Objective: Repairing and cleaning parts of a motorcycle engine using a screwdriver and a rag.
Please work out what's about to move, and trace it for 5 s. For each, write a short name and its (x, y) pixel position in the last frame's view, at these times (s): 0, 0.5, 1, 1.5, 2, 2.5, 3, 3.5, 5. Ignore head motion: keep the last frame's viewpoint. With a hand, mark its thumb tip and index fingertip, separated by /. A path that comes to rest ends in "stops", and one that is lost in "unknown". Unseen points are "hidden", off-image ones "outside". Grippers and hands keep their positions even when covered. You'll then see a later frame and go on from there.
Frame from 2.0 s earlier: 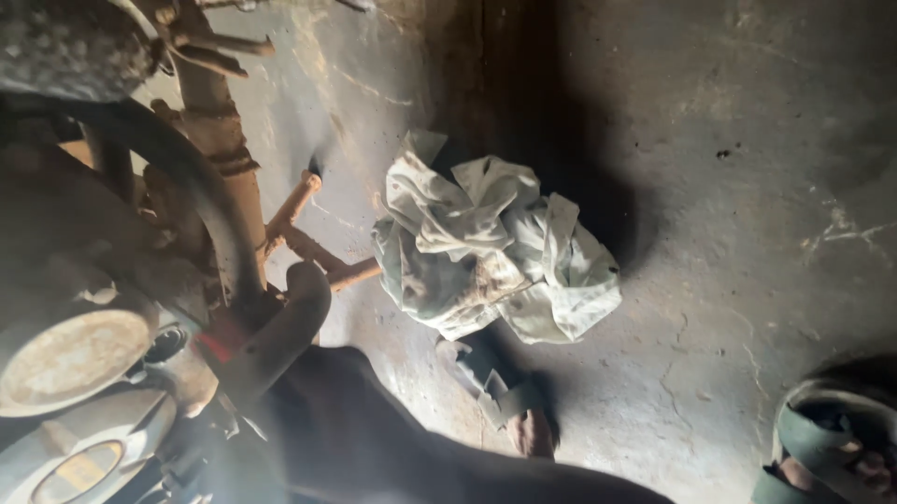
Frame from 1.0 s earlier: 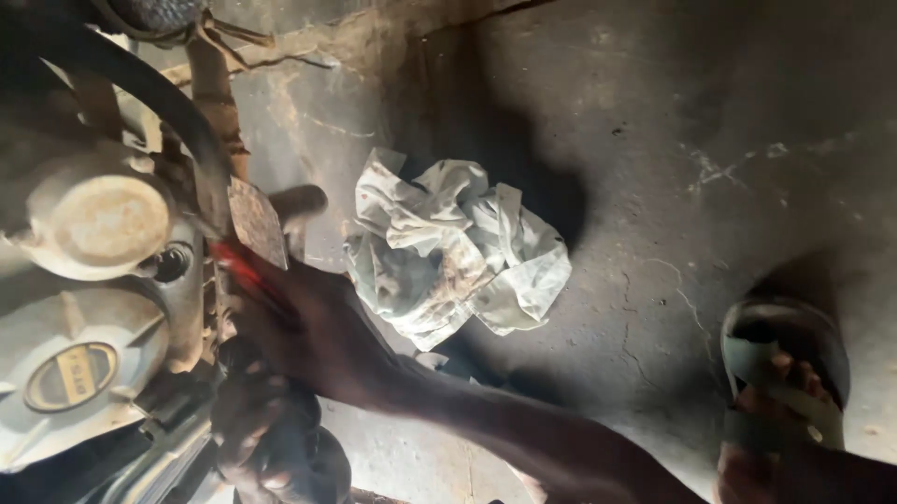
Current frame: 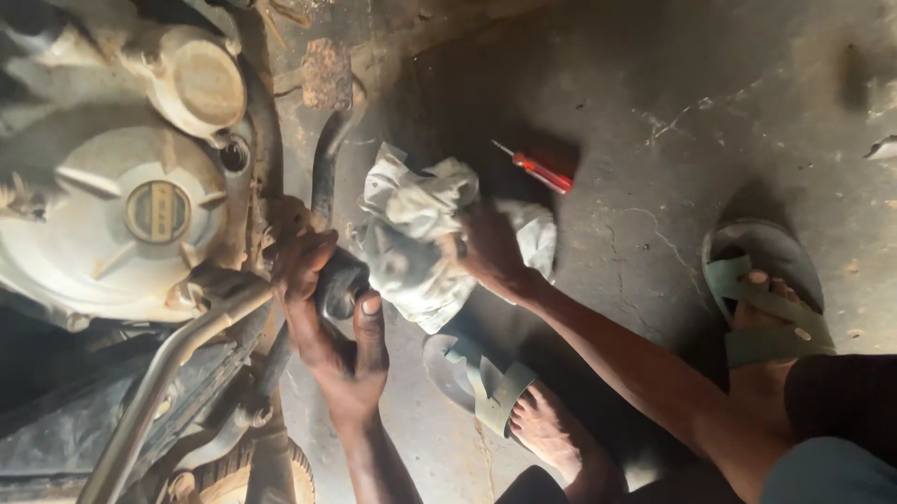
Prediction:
stained white rag: (435, 238) (377, 147) (370, 141) (391, 152) (541, 170) (480, 180) (475, 176) (403, 171) (370, 138)
left hand: (378, 288)/(326, 247) (384, 292)/(326, 234) (394, 281)/(329, 237) (394, 285)/(324, 248) (397, 276)/(335, 237) (399, 274)/(332, 234) (395, 275)/(329, 242) stops
right hand: (451, 240)/(454, 213) (317, 156)/(307, 143) (267, 169)/(274, 139) (293, 219)/(282, 206) (484, 124)/(475, 108) (496, 204)/(548, 163) (462, 227)/(492, 205) (359, 198)/(386, 210) (314, 222)/(319, 200)

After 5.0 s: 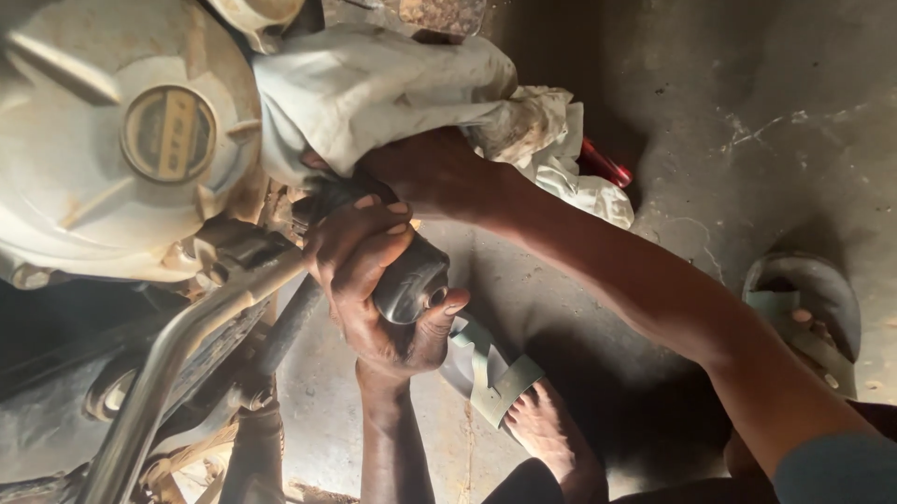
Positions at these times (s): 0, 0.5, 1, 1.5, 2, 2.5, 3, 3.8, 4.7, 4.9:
stained white rag: (421, 98) (423, 87) (435, 89) (402, 85) (399, 80) (467, 88) (442, 73) (412, 58) (141, 230) (223, 177)
left hand: (476, 301)/(400, 237) (475, 293)/(398, 233) (474, 304)/(397, 232) (469, 293)/(393, 222) (465, 302)/(383, 231) (473, 288)/(396, 223) (471, 296)/(390, 231) (470, 285)/(396, 223) (473, 274)/(379, 221) (470, 268)/(374, 231)
right hand: (343, 193)/(349, 165) (352, 154)/(351, 125) (347, 160)/(354, 145) (361, 173)/(361, 182) (351, 109)/(335, 142) (378, 122)/(381, 121) (308, 119)/(320, 91) (299, 114)/(300, 74) (154, 283)/(109, 271) (238, 210)/(184, 185)

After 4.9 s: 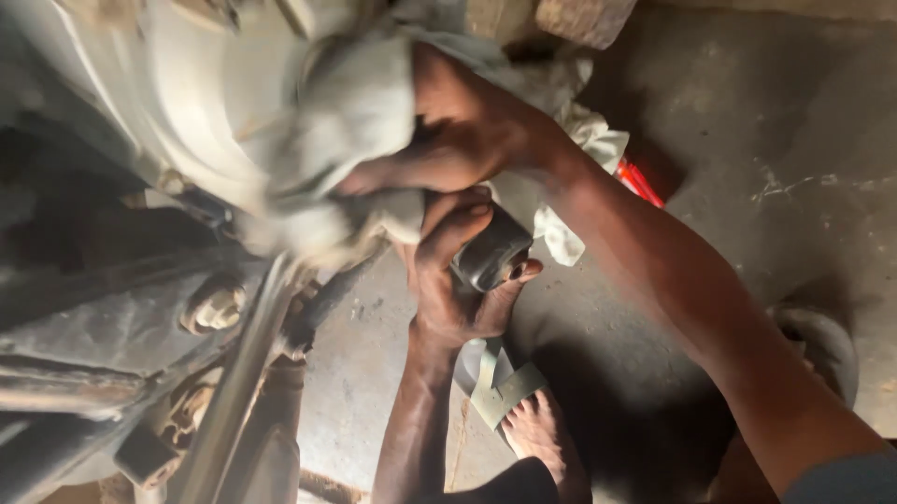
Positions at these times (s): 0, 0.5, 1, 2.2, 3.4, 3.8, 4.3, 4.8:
stained white rag: (367, 140) (436, 90) (448, 71) (454, 101) (398, 67) (452, 88) (485, 24) (460, 6)
left hand: (545, 268)/(478, 216) (536, 265)/(477, 211) (538, 280)/(473, 221) (535, 271)/(474, 217) (525, 261)/(465, 219) (526, 261)/(468, 221) (534, 263)/(470, 216) (533, 257)/(477, 216)
right hand: (368, 172)/(337, 139) (412, 155)/(398, 140) (384, 159)/(417, 155) (408, 136)/(406, 123) (387, 153)/(363, 130) (414, 130)/(401, 89) (445, 56)/(456, 15) (419, 68)/(408, 40)

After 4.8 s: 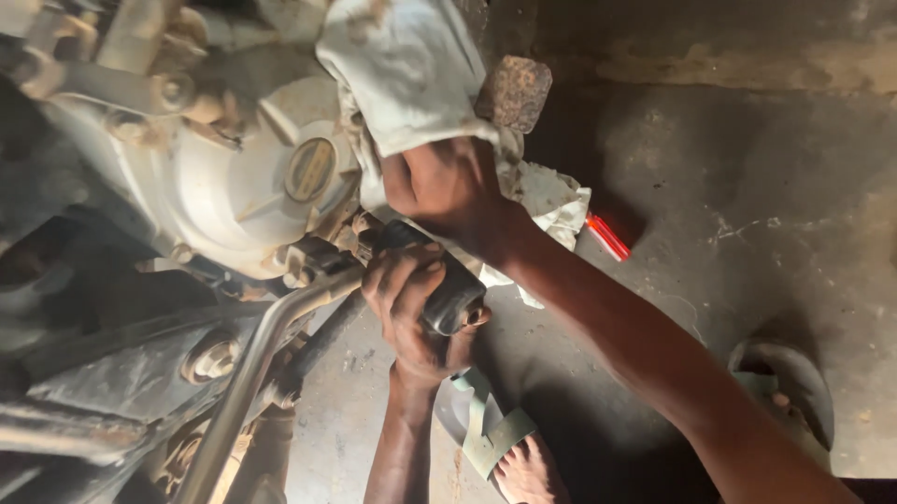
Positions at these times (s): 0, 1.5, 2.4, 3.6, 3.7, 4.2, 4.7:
stained white rag: (421, 91) (466, 175) (470, 157) (489, 164) (492, 164) (495, 159) (483, 157)
right hand: (387, 142)/(377, 120) (427, 205)/(426, 188) (418, 197)/(407, 177) (423, 198)/(417, 180) (418, 206)/(416, 184) (425, 205)/(422, 184) (437, 170)/(434, 154)

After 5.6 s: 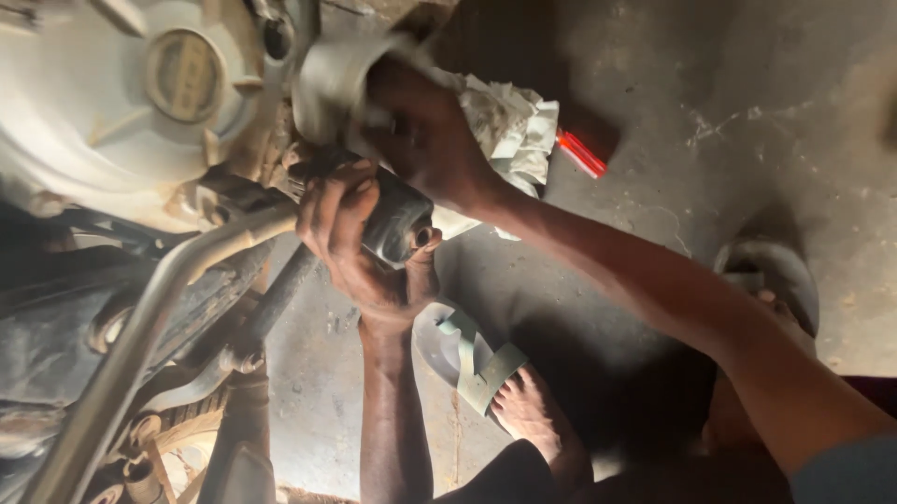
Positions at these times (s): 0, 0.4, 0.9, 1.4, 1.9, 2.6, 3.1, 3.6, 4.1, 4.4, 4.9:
stained white rag: (435, 105) (442, 97) (437, 97) (482, 90) (464, 110) (484, 90) (467, 149) (443, 98) (386, 85) (374, 102) (360, 125)
left hand: (443, 232)/(371, 190) (448, 230)/(374, 195) (443, 230)/(366, 197) (455, 232)/(372, 188) (453, 238)/(369, 197) (459, 232)/(378, 194) (459, 225)/(377, 178) (453, 235)/(378, 191) (448, 227)/(388, 191) (446, 229)/(382, 183) (457, 238)/(391, 192)
right hand: (356, 123)/(358, 104) (318, 88)/(332, 81) (367, 167)/(330, 152) (329, 15)/outside (322, 104)/(311, 56) (349, 75)/(317, 18) (414, 116)/(360, 125) (361, 142)/(308, 84) (352, 169)/(309, 141) (456, 99)/(369, 63) (414, 180)/(385, 140)

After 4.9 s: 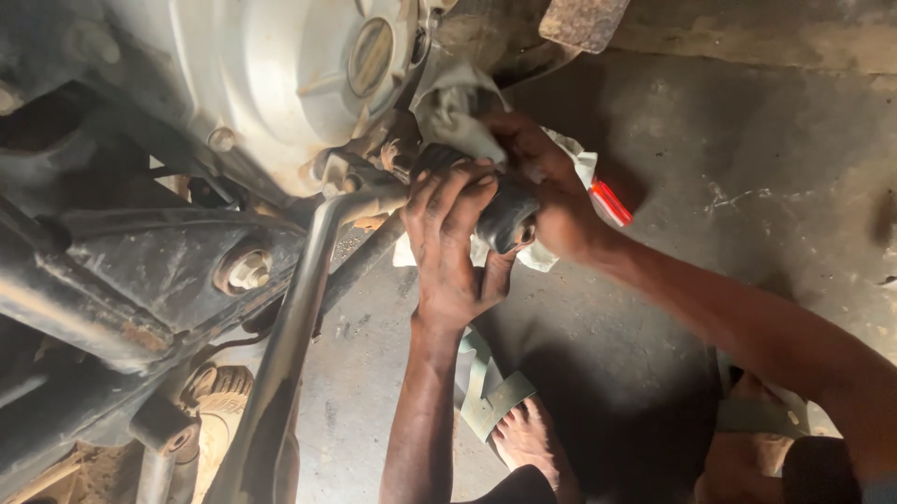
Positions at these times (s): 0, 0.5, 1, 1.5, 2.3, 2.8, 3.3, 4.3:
stained white rag: (469, 123) (479, 81) (476, 74) (462, 121) (516, 116) (533, 163) (533, 178) (503, 135)
left hand: (533, 233)/(489, 183) (527, 226)/(491, 187) (524, 221)/(486, 174) (528, 230)/(485, 175) (512, 233)/(476, 196) (542, 222)/(499, 196) (541, 235)/(492, 200) (529, 226)/(488, 194)
right hand: (501, 180)/(486, 141) (452, 205)/(384, 125) (445, 166)/(394, 107) (460, 168)/(442, 89) (423, 163)/(382, 115) (453, 170)/(388, 125) (452, 142)/(407, 124) (520, 139)/(505, 116)

